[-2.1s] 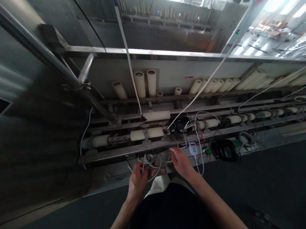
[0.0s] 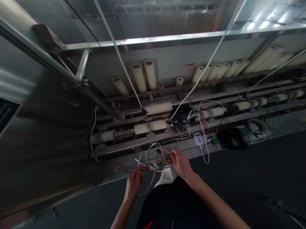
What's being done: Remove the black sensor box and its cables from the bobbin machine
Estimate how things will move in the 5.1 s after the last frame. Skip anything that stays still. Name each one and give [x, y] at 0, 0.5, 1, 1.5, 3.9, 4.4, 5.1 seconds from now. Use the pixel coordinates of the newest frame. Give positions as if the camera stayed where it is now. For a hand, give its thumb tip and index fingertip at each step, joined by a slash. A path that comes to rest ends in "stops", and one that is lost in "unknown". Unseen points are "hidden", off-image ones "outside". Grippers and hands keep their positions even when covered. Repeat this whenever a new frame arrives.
long white cable: [151, 184] [144, 195] [141, 194] [143, 180] [163, 188] [201, 157] [196, 125]
coiled off-white cable bundle: [157, 157] [158, 157] [162, 157] [181, 160] [164, 154] [162, 153] [157, 152]
left hand: [141, 167]/[145, 170] [126, 175]/[133, 174] [122, 176]/[126, 176] [117, 168]/[124, 166] unknown
right hand: [172, 156]/[171, 155] [160, 168]/[157, 162] [166, 168]/[165, 161] [189, 173]/[185, 166] [186, 160]/[183, 158] [178, 152]/[174, 150] [198, 137]/[197, 131]

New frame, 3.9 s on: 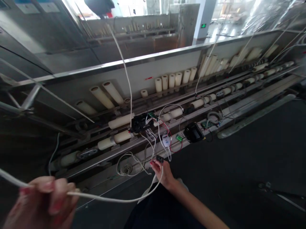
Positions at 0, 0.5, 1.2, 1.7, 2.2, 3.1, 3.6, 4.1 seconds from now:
long white cable: [129, 201] [170, 159] [161, 129] [184, 132] [148, 166] [160, 173] [165, 167] [165, 167]
right hand: [151, 164]/[150, 164] [146, 159]/[144, 158] [157, 139]/[157, 134] [183, 148]/[177, 142] [160, 165]/[153, 166] [137, 178]/[139, 178] [135, 179]/[139, 171] [200, 174]/[196, 170]

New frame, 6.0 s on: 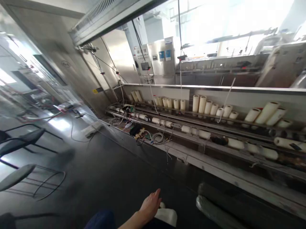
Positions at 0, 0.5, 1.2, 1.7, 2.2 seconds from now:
left hand: [160, 199]/[160, 190] [134, 179]/[137, 175] [126, 163]/[128, 163] [125, 144]/[128, 145] [124, 141]/[127, 143]

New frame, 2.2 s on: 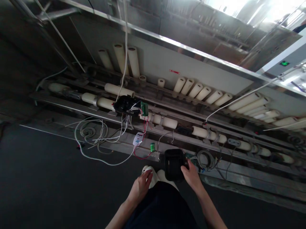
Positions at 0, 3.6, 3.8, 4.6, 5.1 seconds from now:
black sensor box with brass fitting and circuit board: hidden [199, 192] [211, 195] outside outside
coiled grey sensor cable: [205, 160] [215, 177] [221, 205] outside outside
left hand: [151, 174]/[154, 172] [192, 174]/[188, 182] [202, 176]/[196, 181] [248, 203]/[230, 198] outside

